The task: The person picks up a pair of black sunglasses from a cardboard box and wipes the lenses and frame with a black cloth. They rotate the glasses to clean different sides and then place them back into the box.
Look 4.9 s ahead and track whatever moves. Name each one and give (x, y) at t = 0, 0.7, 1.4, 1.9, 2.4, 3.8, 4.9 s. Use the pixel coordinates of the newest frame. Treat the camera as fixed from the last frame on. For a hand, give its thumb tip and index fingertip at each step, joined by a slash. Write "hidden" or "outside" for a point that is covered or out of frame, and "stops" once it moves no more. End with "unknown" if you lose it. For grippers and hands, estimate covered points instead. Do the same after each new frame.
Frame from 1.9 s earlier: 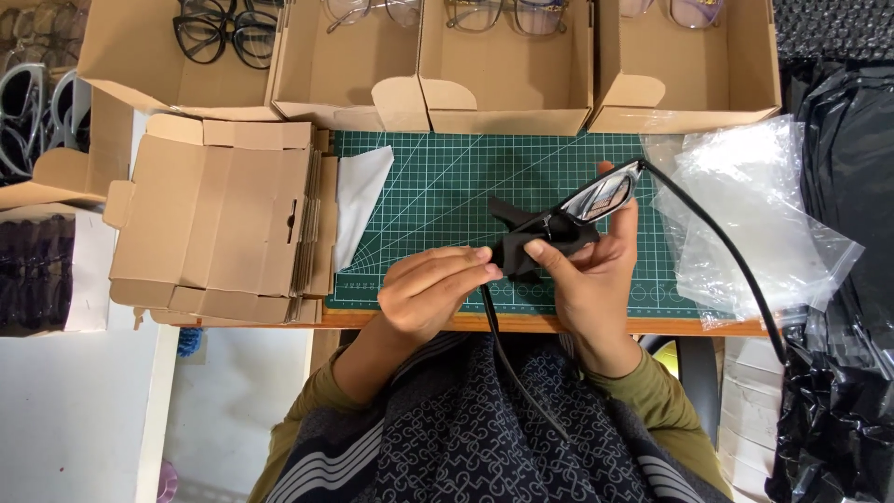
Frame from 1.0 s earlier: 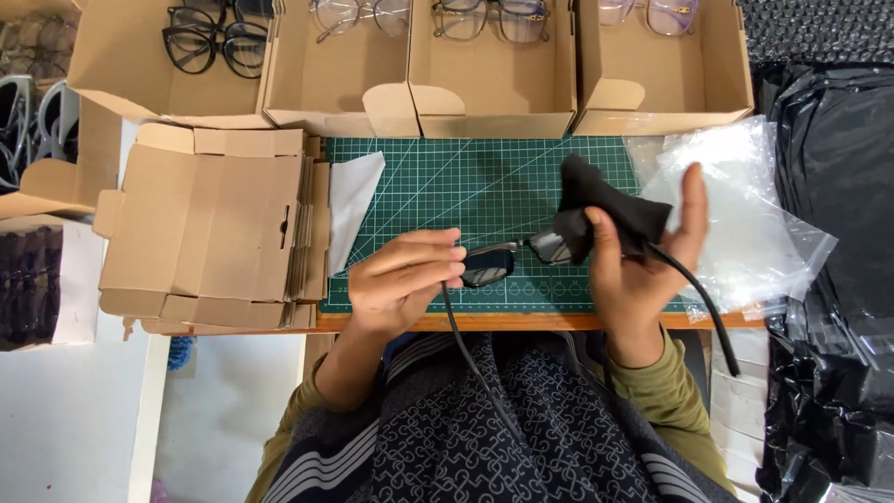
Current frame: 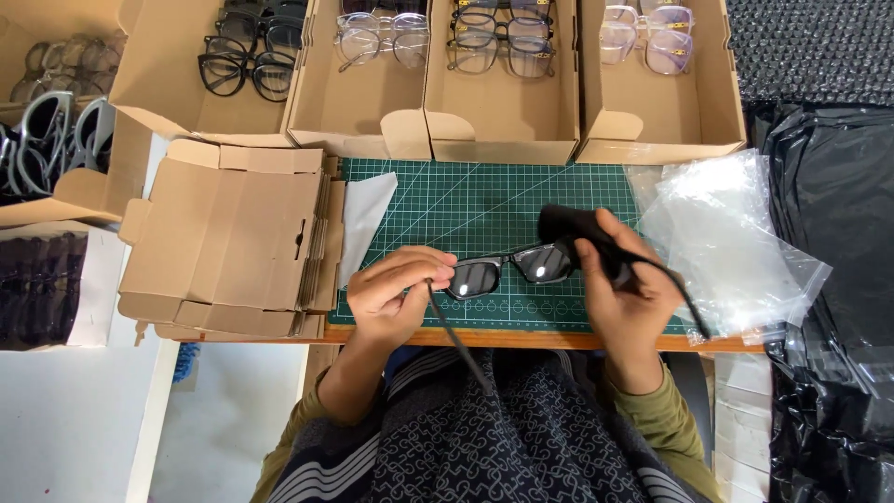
black sunglasses: (507, 258) (511, 263) (513, 263) (506, 265) (508, 261) (519, 248) (481, 238)
black cleaning cloth: (590, 238) (603, 237) (602, 236) (586, 235) (655, 246) (487, 306) (562, 292)
left hand: (441, 273)/(445, 277) (448, 281)/(453, 276) (454, 281)/(456, 278) (445, 283)/(450, 278) (452, 279)/(455, 275) (470, 290)/(465, 296) (499, 299)/(491, 289)
right hand: (583, 242)/(603, 221) (599, 245)/(634, 223) (599, 235)/(638, 204) (581, 243)/(613, 222) (650, 249)/(709, 229) (511, 354)/(514, 265) (564, 291)/(685, 203)

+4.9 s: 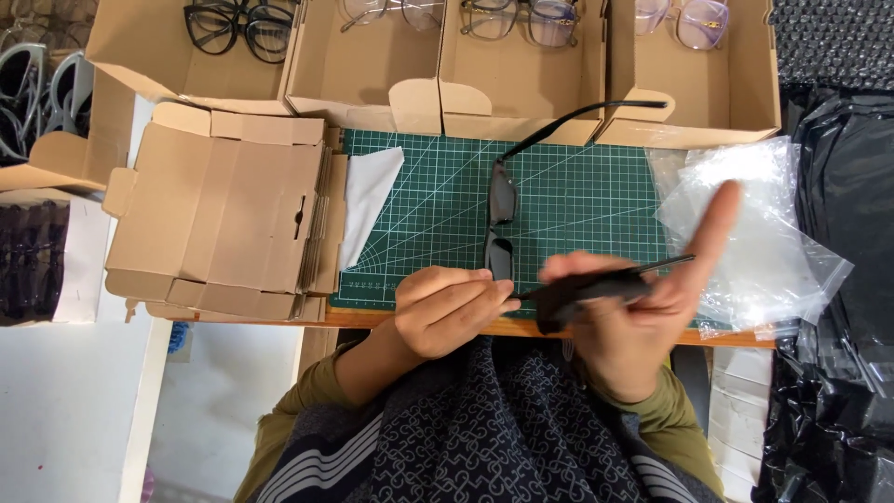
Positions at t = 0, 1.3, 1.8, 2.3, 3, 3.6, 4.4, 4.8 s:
black sunglasses: (499, 231) (526, 281) (504, 246) (557, 254) (541, 261) (541, 267) (531, 270) (539, 272)
black cleaning cloth: (587, 293) (647, 271) (589, 264) (611, 237) (601, 248) (600, 255) (584, 259) (588, 260)
left hand: (515, 296)/(508, 285) (451, 262)/(458, 243) (417, 249)/(423, 233) (484, 267)/(484, 253) (499, 280)/(484, 260) (493, 280)/(481, 257) (497, 287)/(471, 262) (498, 288)/(474, 266)
right hand: (592, 296)/(726, 202) (649, 236)/(634, 214) (576, 259)/(584, 251) (618, 233)/(604, 233) (561, 262)/(579, 259) (579, 261)/(587, 266) (550, 274)/(569, 261) (560, 278)/(583, 258)

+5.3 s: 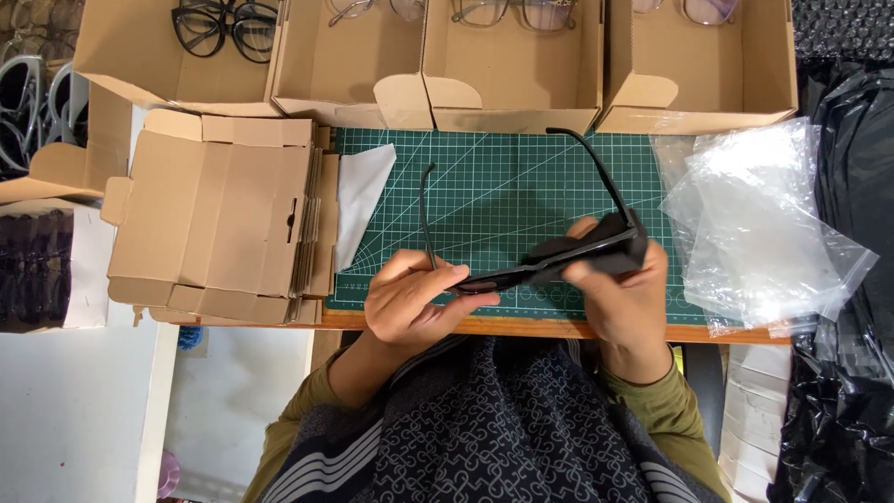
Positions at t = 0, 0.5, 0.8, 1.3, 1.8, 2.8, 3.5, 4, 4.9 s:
black sunglasses: (534, 268) (534, 260) (535, 256) (529, 255) (521, 258) (525, 256) (517, 249) (524, 250) (526, 254)
black cleaning cloth: (594, 250) (604, 241) (605, 246) (602, 248) (587, 255) (588, 249) (570, 248) (559, 257) (544, 264)
left hand: (488, 286)/(462, 265) (488, 280)/(460, 255) (489, 280)/(459, 248) (485, 278)/(450, 245) stops
right hand: (557, 267)/(580, 257) (591, 244)/(596, 240) (568, 255)/(584, 243) (550, 265)/(579, 250) (530, 272)/(566, 256) (584, 241)/(587, 249) (515, 260)/(537, 240) (512, 263)/(536, 244) (493, 271)/(510, 250)

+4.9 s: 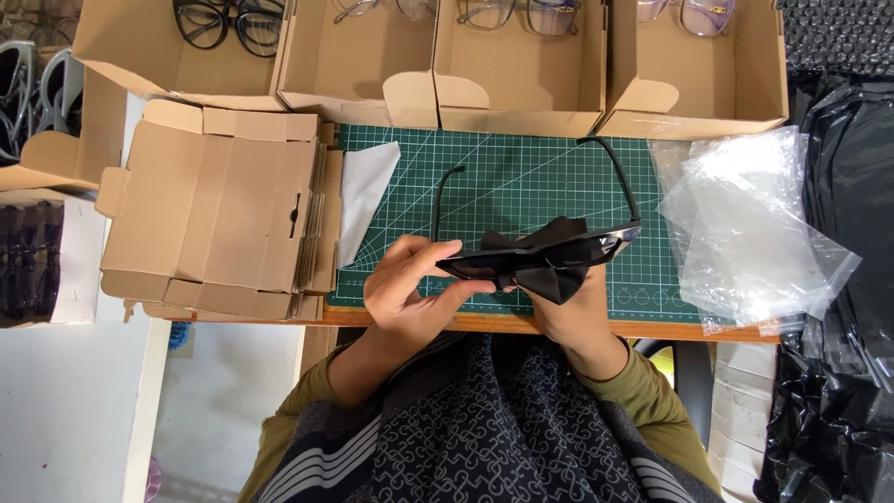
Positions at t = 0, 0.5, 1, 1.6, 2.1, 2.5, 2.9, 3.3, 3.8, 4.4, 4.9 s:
black sunglasses: (531, 251) (529, 253) (572, 240) (569, 239) (582, 270) (583, 275) (575, 271) (580, 277) (568, 270) (546, 286) (497, 269)
black cleaning cloth: (548, 261) (543, 269) (535, 251) (542, 251) (536, 273) (536, 283) (534, 277) (533, 284) (542, 282) (643, 302) (593, 324)
left hand: (488, 280)/(457, 241) (488, 281)/(456, 240) (492, 262)/(493, 239) (488, 272)/(486, 254) (484, 283)/(490, 273) (489, 289)/(496, 279) (487, 286)/(491, 276) (486, 284)/(492, 277) (483, 286)/(480, 273) (474, 269)/(475, 257) (491, 283)/(487, 277)
right hand: (497, 268)/(514, 247) (506, 279)/(525, 252) (482, 266)/(516, 241) (507, 258)/(521, 249) (494, 296)/(511, 281) (501, 295)/(525, 280) (490, 302)/(521, 281) (518, 299)/(536, 284) (540, 316)/(552, 268) (638, 317)/(641, 274) (593, 353)/(582, 325)

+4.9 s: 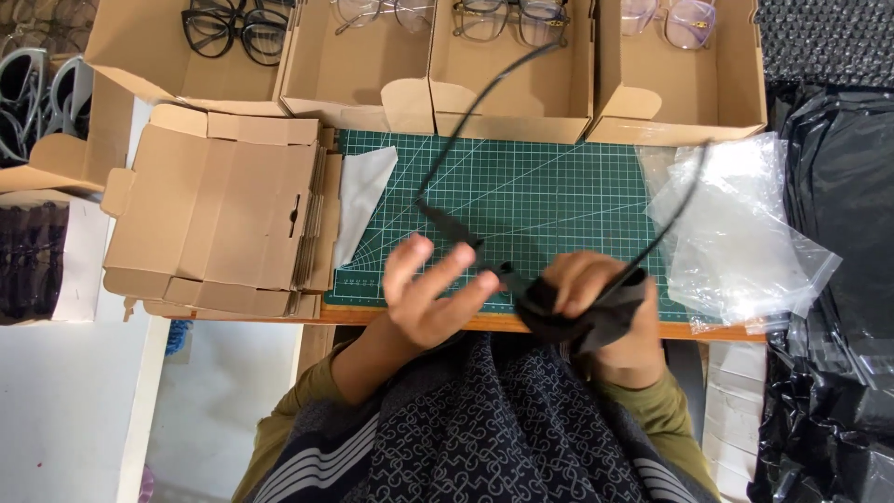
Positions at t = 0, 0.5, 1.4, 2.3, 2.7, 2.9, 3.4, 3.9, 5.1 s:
black sunglasses: (492, 261) (457, 277) (459, 272) (465, 273) (467, 270) (466, 273) (466, 269) (460, 279) (497, 308)
black cleaning cloth: (584, 313) (551, 337) (608, 279) (580, 300) (556, 311) (608, 269) (617, 266) (656, 204) (527, 247)
left hand: (486, 277)/(482, 269) (464, 262)/(470, 267) (445, 256)/(472, 260) (465, 258)/(477, 268) (466, 254)/(484, 266) (464, 256)/(479, 266) (462, 257)/(479, 265) (465, 266)/(468, 270) (500, 318)/(508, 321)
right hand: (584, 341)/(574, 315) (537, 344)/(536, 337) (600, 292)/(604, 262) (560, 317)/(564, 277) (541, 311)/(542, 293) (603, 268)/(594, 251) (607, 260)/(600, 254) (648, 235)/(678, 176) (514, 252)/(542, 227)

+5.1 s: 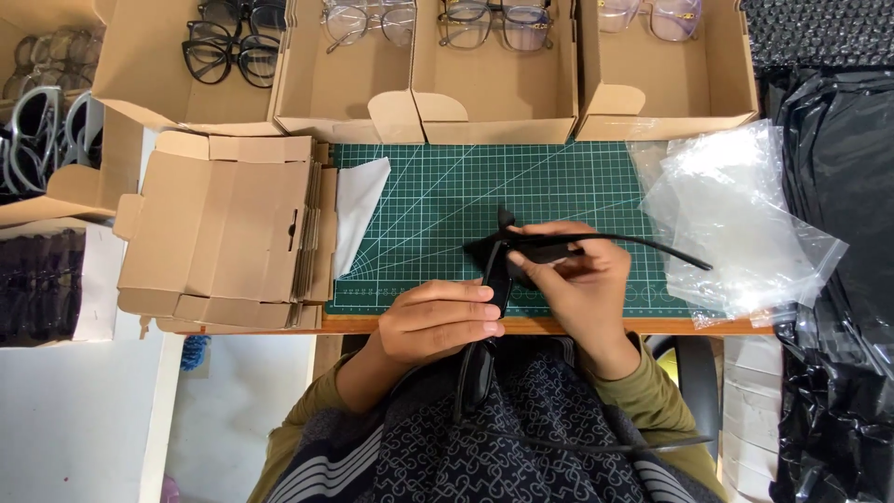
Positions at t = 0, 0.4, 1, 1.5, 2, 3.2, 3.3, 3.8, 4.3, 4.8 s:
black sunglasses: (489, 310) (474, 314) (477, 314) (480, 320) (485, 321) (484, 316) (483, 316) (479, 310) (464, 297) (438, 257)
black cleaning cloth: (520, 249) (601, 225) (636, 225) (585, 236) (533, 245) (526, 248) (546, 242) (523, 241) (640, 230) (527, 209)
left hand: (493, 320)/(500, 322) (489, 326)/(479, 318) (482, 321)/(484, 319) (485, 323)/(486, 319) (486, 320)/(491, 325) (486, 315)/(493, 323) (481, 310)/(491, 316) (486, 322)/(484, 314) (465, 316)/(469, 304) (453, 254)/(443, 249)
right hand: (507, 254)/(534, 228) (597, 241)/(633, 229) (636, 240)/(678, 231) (579, 240)/(623, 225) (522, 254)/(546, 233) (520, 254)/(540, 236) (541, 252)/(571, 238) (526, 249)/(544, 231) (637, 239)/(688, 226) (517, 209)/(518, 199)

